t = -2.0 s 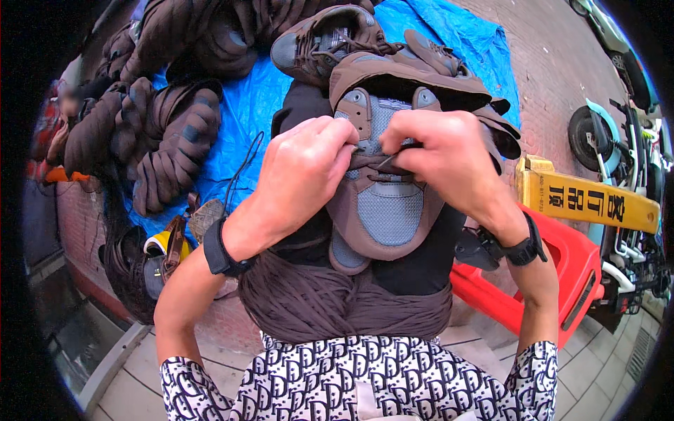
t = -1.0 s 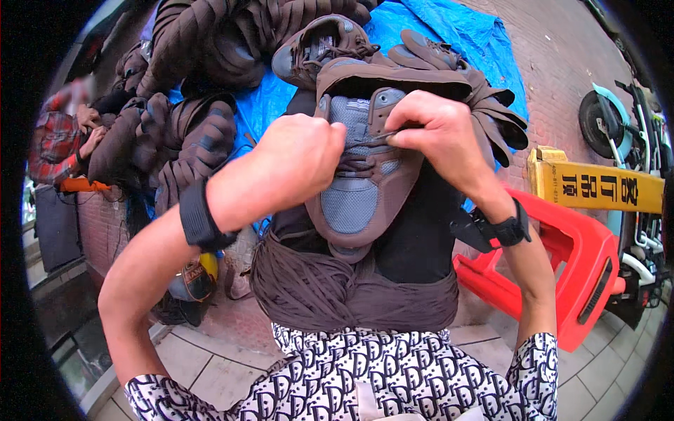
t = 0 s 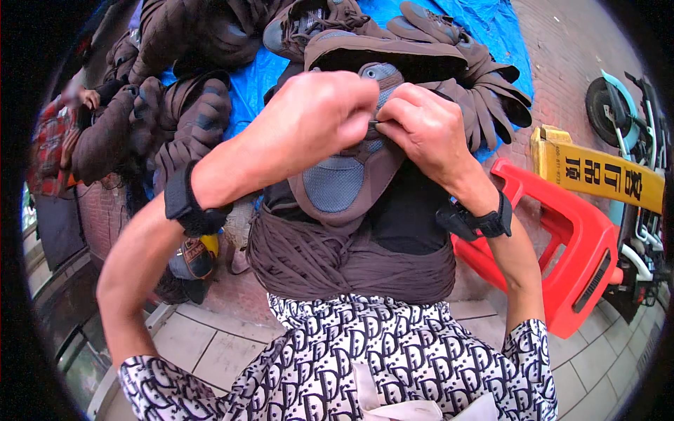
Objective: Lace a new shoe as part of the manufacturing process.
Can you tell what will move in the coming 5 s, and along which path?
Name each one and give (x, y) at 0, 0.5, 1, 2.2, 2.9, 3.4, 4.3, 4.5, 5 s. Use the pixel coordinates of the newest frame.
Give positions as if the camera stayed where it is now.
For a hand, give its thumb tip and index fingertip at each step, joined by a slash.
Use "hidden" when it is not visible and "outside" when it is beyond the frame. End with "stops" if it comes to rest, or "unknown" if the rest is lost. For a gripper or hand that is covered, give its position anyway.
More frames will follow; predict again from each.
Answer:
brown and grey shoe upper: (348, 149) (359, 142) (367, 141) (386, 143) (386, 143) (392, 141) (380, 144) stops
brown shoelace: (369, 128) (367, 140) (381, 138) (386, 119) (379, 120) (381, 119) (377, 121) (373, 119) (383, 127)
left hand: (354, 112)/(357, 109) (370, 115)/(375, 110) (381, 122)/(391, 122) (115, 150)/(114, 139) (251, 77)/(259, 71) (355, 114)/(361, 102) (282, 102)/(292, 90) (145, 97)/(154, 78) (126, 111)/(134, 99)
right hand: (381, 121)/(392, 116) (389, 130)/(399, 126) (402, 126)/(407, 126) (611, 143)/(605, 131) (447, 112)/(441, 105) (401, 112)/(412, 101) (475, 108)/(468, 89) (625, 107)/(619, 93) (579, 92)/(570, 82)

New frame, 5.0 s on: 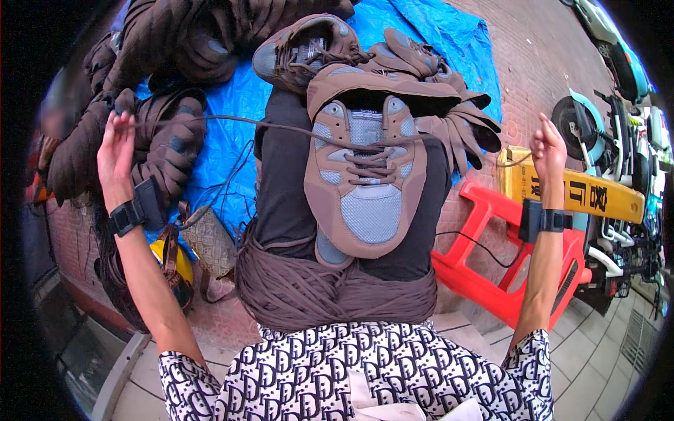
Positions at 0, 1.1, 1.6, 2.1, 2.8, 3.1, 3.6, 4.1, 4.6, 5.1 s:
brown and grey shoe upper: (368, 177) (357, 181) (337, 175) (355, 172) (358, 172) (354, 171) (356, 171) (357, 171) (356, 172) (350, 180)
brown shoelace: (368, 159) (349, 166) (338, 161) (359, 163) (362, 159) (359, 159) (365, 159) (370, 165) (366, 165) (356, 158)
left hand: (109, 121)/(117, 108) (331, 154)/(328, 147) (316, 137)/(308, 131) (353, 138)/(349, 130) (341, 140)/(355, 131) (357, 135)/(361, 130) (368, 133)/(372, 134) (369, 133)/(371, 131) (368, 144)/(366, 151) (341, 121)/(346, 129)
right hand: (546, 119)/(539, 110) (357, 158)/(354, 156) (359, 154)/(361, 142) (368, 155)/(374, 141) (377, 150)/(385, 139) (406, 137)/(402, 132) (399, 137)/(407, 135) (387, 142)/(395, 141) (386, 142)/(387, 119) (374, 135)/(389, 120)

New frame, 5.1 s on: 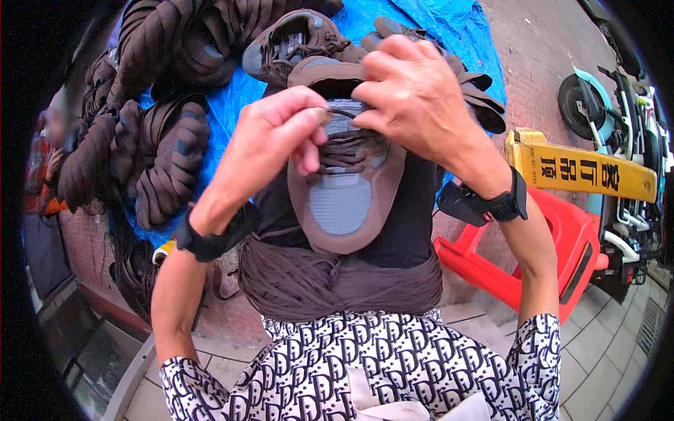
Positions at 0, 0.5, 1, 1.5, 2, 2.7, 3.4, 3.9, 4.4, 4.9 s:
brown and grey shoe upper: (344, 171) (347, 158) (343, 147) (338, 160) (354, 159) (360, 156) (363, 164) (367, 159) (367, 159) (375, 161)
brown shoelace: (343, 147) (329, 137) (321, 129) (310, 151) (348, 142) (353, 133) (348, 135) (361, 137) (362, 140) (377, 146)
right hand: (361, 123)/(375, 105) (354, 129)/(352, 124) outside unknown

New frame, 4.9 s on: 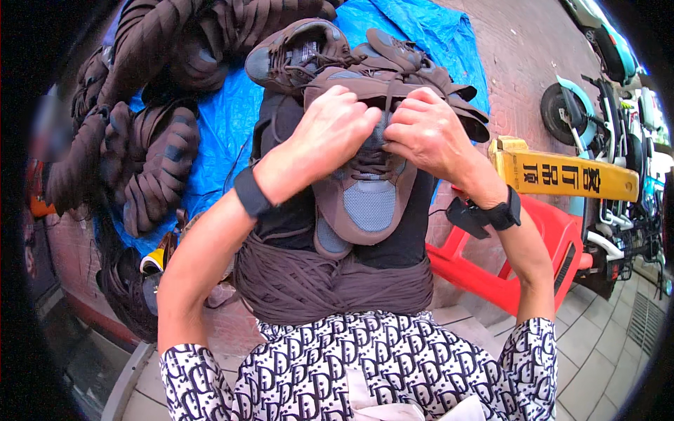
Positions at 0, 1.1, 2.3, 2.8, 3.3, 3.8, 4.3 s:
brown shoelace: (370, 156) (363, 162) (371, 156) (367, 157) (359, 169) (350, 152) (374, 148)
left hand: (362, 127)/(364, 123) (346, 142)/(344, 139) (364, 137)/(365, 132) (360, 126)/(361, 96) (347, 143)/(353, 124) (346, 120)/(352, 104) (369, 119)/(370, 104)
right hand: (393, 148)/(396, 139) (360, 129)/(364, 116) (371, 115)/(371, 114) (373, 114)/(371, 110) (418, 112)/(404, 101) (362, 145)/(366, 136) (394, 133)/(396, 127)

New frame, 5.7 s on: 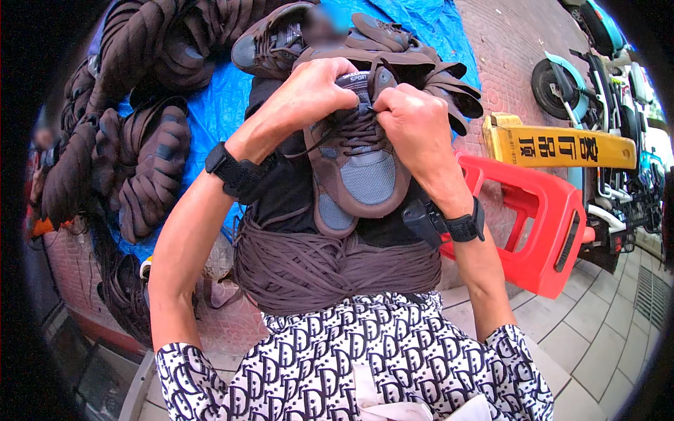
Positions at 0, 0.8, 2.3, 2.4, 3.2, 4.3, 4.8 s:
brown and grey shoe upper: (361, 145) (359, 146) (355, 146) (354, 146) (359, 150) (347, 146) (357, 143)
brown shoelace: (357, 131) (352, 132) (349, 131) (348, 134) (357, 131) (343, 123) (354, 129)
left hand: (351, 101)/(354, 82) (353, 96)/(362, 87) (348, 90)/(357, 77) (344, 93)/(353, 74) (334, 105)/(340, 87) (157, 152)/(165, 139) (322, 115)/(331, 101)
right hand: (383, 111)/(383, 104) (369, 113)/(370, 111) (369, 102)/(361, 96) (371, 102)/(363, 94) (388, 99)/(380, 90) (534, 141)/(532, 131) (349, 96)/(334, 77)

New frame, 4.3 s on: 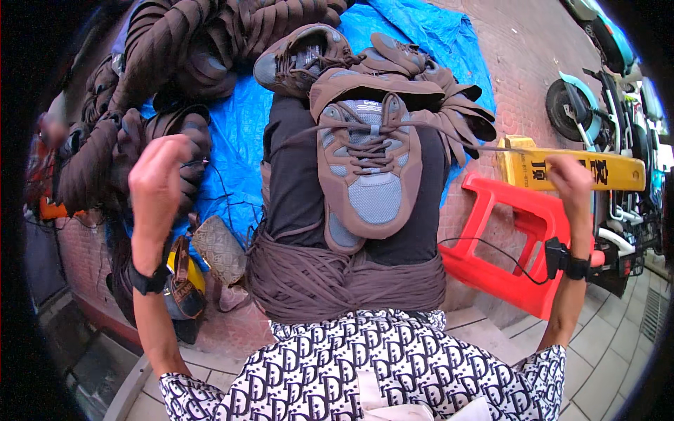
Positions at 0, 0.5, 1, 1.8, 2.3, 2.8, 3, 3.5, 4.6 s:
brown shoelace: (369, 144) (376, 150) (378, 150) (377, 150) (365, 149) (420, 143) (394, 147) (390, 153) (373, 152)
left hand: (179, 155)/(188, 143) (346, 134)/(356, 121) (347, 135)/(355, 123) (352, 126)/(361, 116) (354, 117)/(357, 105) (413, 142)/(415, 135) (383, 167)/(383, 160) (369, 176)/(377, 158) (329, 146)/(333, 137)
right hand: (548, 168)/(547, 158) (373, 117)/(360, 97) (413, 159)/(405, 133) (415, 153)/(414, 149) (406, 153)/(405, 150) (416, 144)/(414, 144) (414, 150)/(411, 149) (414, 156)/(411, 153) (428, 129)/(425, 112)

